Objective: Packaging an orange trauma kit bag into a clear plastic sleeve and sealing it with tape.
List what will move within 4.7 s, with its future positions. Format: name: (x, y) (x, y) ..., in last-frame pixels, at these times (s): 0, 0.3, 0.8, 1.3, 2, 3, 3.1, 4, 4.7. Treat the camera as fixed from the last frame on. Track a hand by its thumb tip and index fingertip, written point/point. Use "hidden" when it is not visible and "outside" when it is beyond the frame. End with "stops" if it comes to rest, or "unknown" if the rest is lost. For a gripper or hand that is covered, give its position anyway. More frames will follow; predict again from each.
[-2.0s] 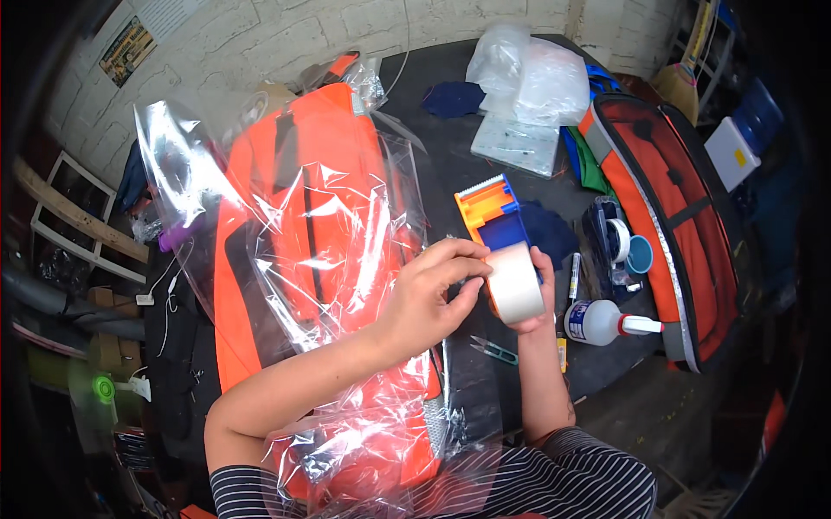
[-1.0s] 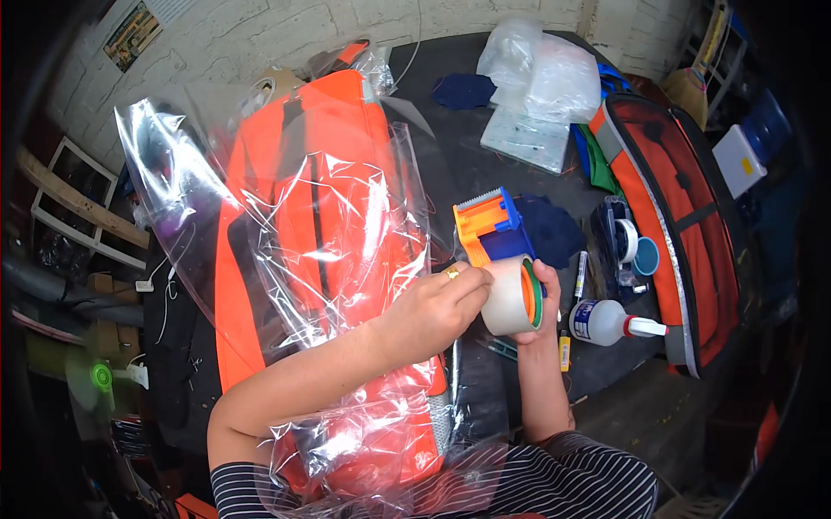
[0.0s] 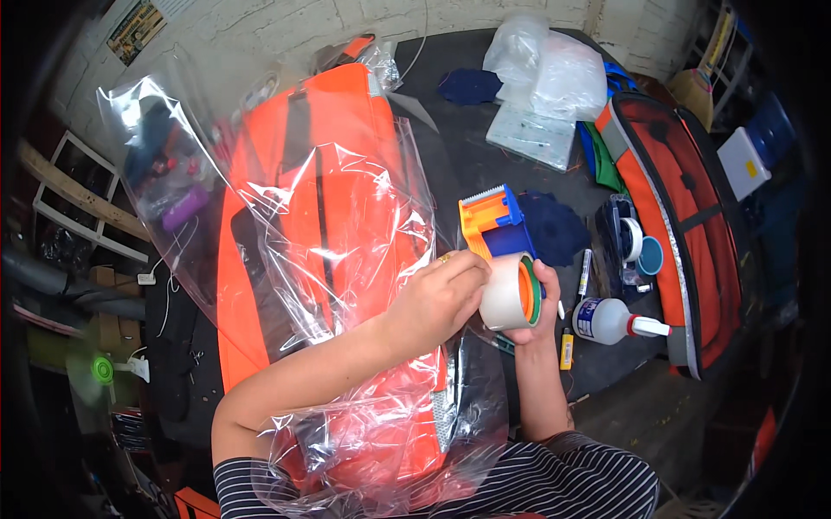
orange and blue tape dispenser with clear tape roll: (501, 259) (503, 259) (509, 257) (517, 255) (525, 266) (516, 261) (515, 263) (508, 260) (507, 261)
left hand: (481, 290)/(487, 279) (478, 279)/(484, 268) (488, 280)/(501, 266) (488, 291)/(496, 275) (490, 313)/(494, 297) (490, 295)/(488, 283) (488, 295)/(489, 280) (496, 288)/(499, 266) (487, 286)/(489, 274)
right hand: (538, 258)/(511, 263) (542, 261)/(508, 257) (546, 258)/(514, 252) (561, 258)/(531, 265) (571, 273)/(542, 239) (556, 263)/(532, 276) (553, 266)/(530, 274) stops

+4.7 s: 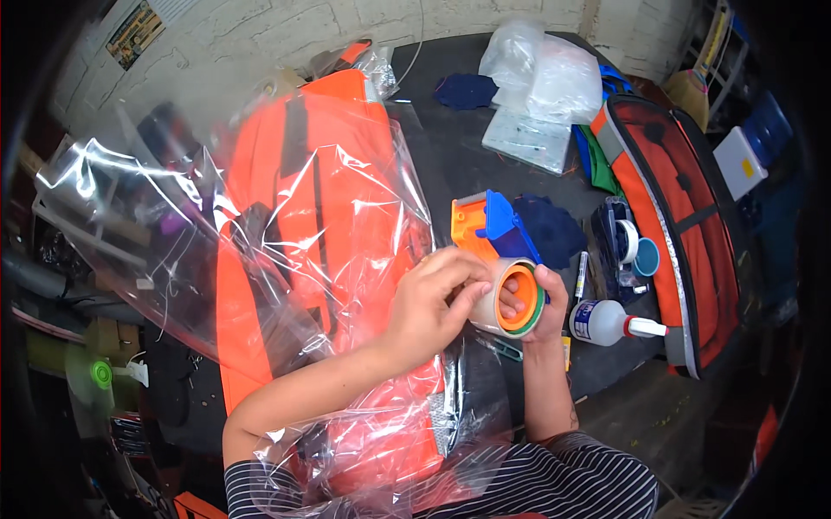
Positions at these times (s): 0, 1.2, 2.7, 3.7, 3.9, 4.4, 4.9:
orange and blue tape dispenser with clear tape roll: (501, 265) (520, 244) (513, 251) (490, 269) (494, 274) (521, 266) (515, 261)
clear plastic sleeve: (305, 279) (305, 279) (305, 279) (305, 279) (305, 279) (286, 253) (223, 322)
left hand: (482, 290)/(483, 278) (434, 247)/(438, 233) (465, 267)/(440, 274) (461, 286)/(458, 280) (460, 296)/(459, 287) (385, 280)/(359, 200) (251, 268)/(250, 255)
right hand: (543, 264)/(520, 281) (566, 256)/(532, 243) (560, 254)/(529, 251) (506, 286)/(513, 274) (498, 298)/(511, 282) (508, 308)/(510, 297) (497, 300)/(506, 289)

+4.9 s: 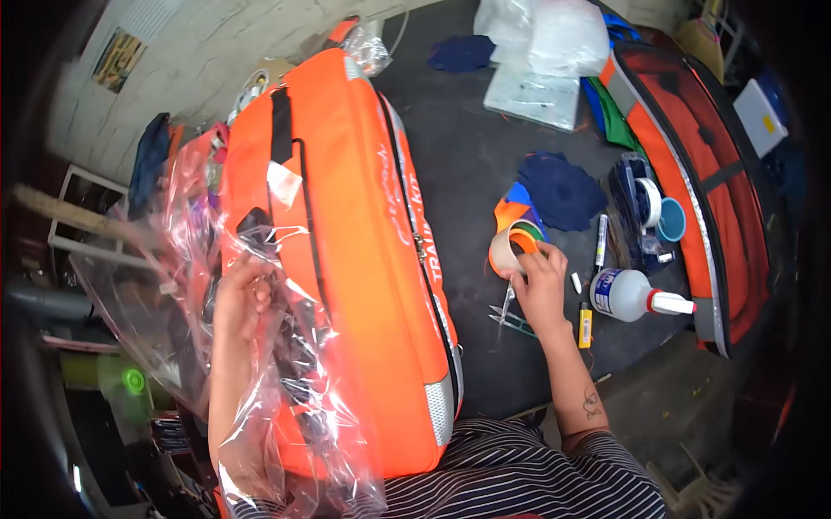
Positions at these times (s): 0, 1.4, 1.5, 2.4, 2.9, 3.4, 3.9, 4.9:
orange and blue tape dispenser with clear tape roll: (517, 234) (529, 222) (558, 210) (532, 267) stops
clear plastic sleeve: (234, 318) (342, 281) (350, 282) (282, 202) (280, 141) (361, 300) (409, 306) (339, 135)
left hand: (252, 263)/(253, 249) (293, 311)/(259, 235) (301, 305)/(268, 230) (235, 369)/(159, 299) (80, 317)/(50, 293) (219, 318)/(246, 266) (365, 423)/(361, 359) (196, 225)/(189, 229)
right hand: (509, 273)/(519, 260) (541, 258)/(545, 243) (561, 246)/(566, 232) (304, 217)/(343, 193) (168, 83)/(210, 89) outside/(366, 507) (389, 158)/(396, 113) (561, 44)/(558, 44)

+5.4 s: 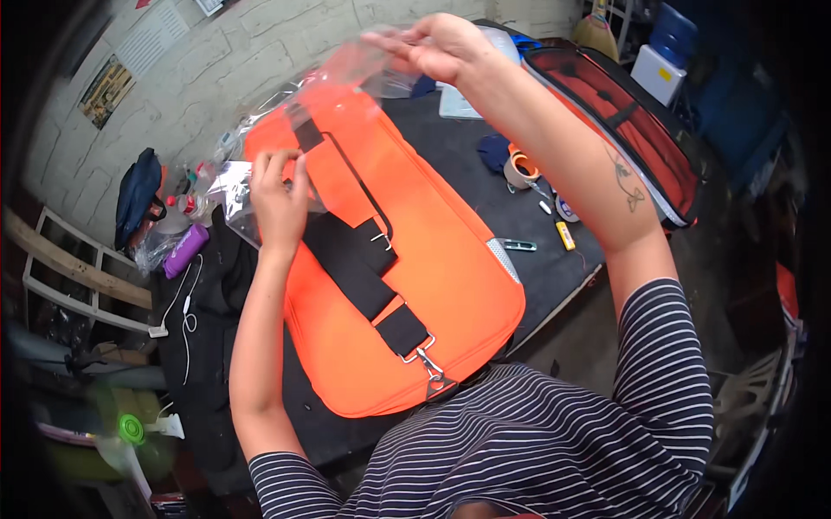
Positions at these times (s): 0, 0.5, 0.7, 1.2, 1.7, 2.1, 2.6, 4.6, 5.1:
clear plastic sleeve: (312, 117) (343, 102) (410, 104) (391, 107) (350, 107) (350, 109) (330, 93) (354, 213) (231, 94)
left hand: (313, 165)/(294, 147) (270, 142)/(268, 142) (315, 138)/(305, 142) (333, 109)/(329, 137) (328, 115)/(333, 108) (338, 103)/(322, 99) (278, 134)/(272, 100) (368, 365)/(369, 353) (142, 197)/(137, 180)
right hand: (401, 35)/(394, 36) (413, 36)/outside (326, 152)/(331, 118) (319, 125)/(334, 154) (357, 89)/(362, 82) (359, 76)/(345, 75) (406, 59)/(378, 21) (513, 193)/(518, 203) outside

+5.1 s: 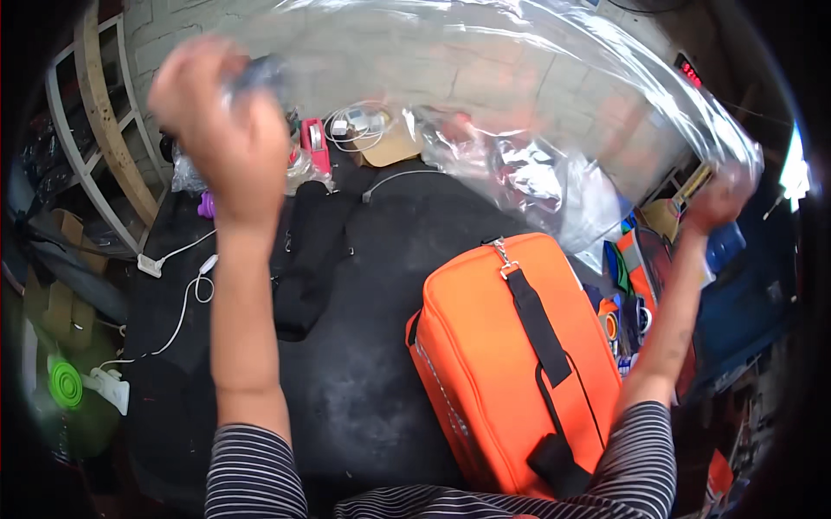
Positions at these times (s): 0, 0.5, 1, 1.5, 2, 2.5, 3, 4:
clear plastic sleeve: (506, 117) (495, 193) (545, 181) (445, 192) (435, 208) (446, 200) (443, 205) (440, 219)
orange trauma kit bag with black strap: (526, 370) (526, 370) (526, 370) (526, 370) (512, 363) (496, 363) (496, 363) (531, 349)
left hand: (292, 114)/(305, 85) (397, 243)/(402, 237) (404, 206)/(409, 185) (367, 242)/(370, 217) (407, 358)/(404, 347) (366, 362)/(362, 360) (355, 314)/(360, 283) (411, 339)/(372, 284)
right hand: (696, 164)/(698, 169) (552, 242)/(552, 229) (702, 145)/(681, 140) (588, 255)/(587, 247) (570, 304)/(573, 300) (583, 308)/(588, 309) (558, 264)/(563, 255) (574, 248)/(587, 217)

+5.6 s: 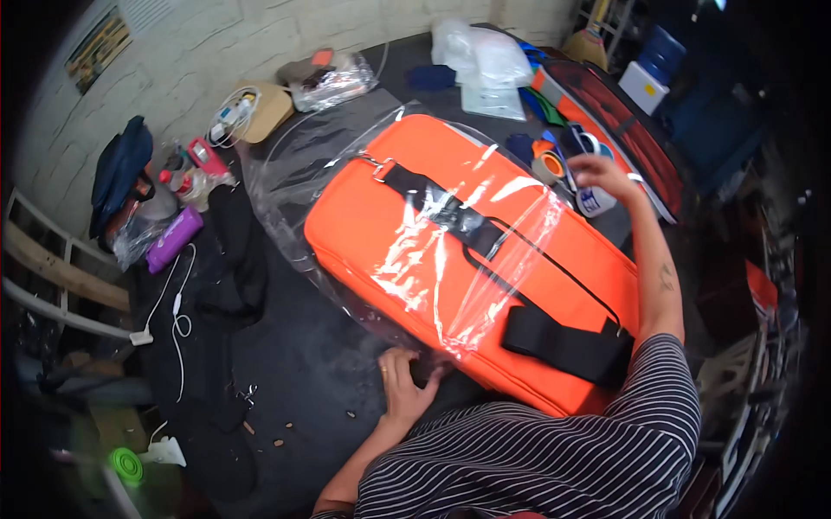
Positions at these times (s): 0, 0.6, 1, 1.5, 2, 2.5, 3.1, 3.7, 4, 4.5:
clear plastic sleeve: (403, 221) (404, 221) (382, 184) (361, 165) (347, 134) (457, 163) (423, 140) (418, 151) (415, 170) (462, 182)
orange trauma kit bag with black strap: (474, 266) (498, 282) (506, 250) (428, 242) (421, 242) (414, 195) (443, 177) (439, 173) (441, 173) (443, 146)
left hand: (435, 370)/(415, 360) (395, 354)/(387, 357) (433, 326)/(427, 322) (389, 126)/(369, 129) (459, 108)/(452, 107) (526, 258)/(531, 227) (329, 189)/(324, 159) (372, 273)/(367, 263) (368, 273)/(375, 268) (653, 325)/(674, 296)
right hand: (583, 182)/(576, 170) (638, 344)/(627, 343) (610, 348)/(591, 326) (558, 341)/(534, 331) (539, 343)/(525, 326) (500, 317)/(498, 295) (508, 312)/(496, 293) (501, 305)/(490, 287) (505, 301)/(486, 284) (477, 250)/(442, 257)

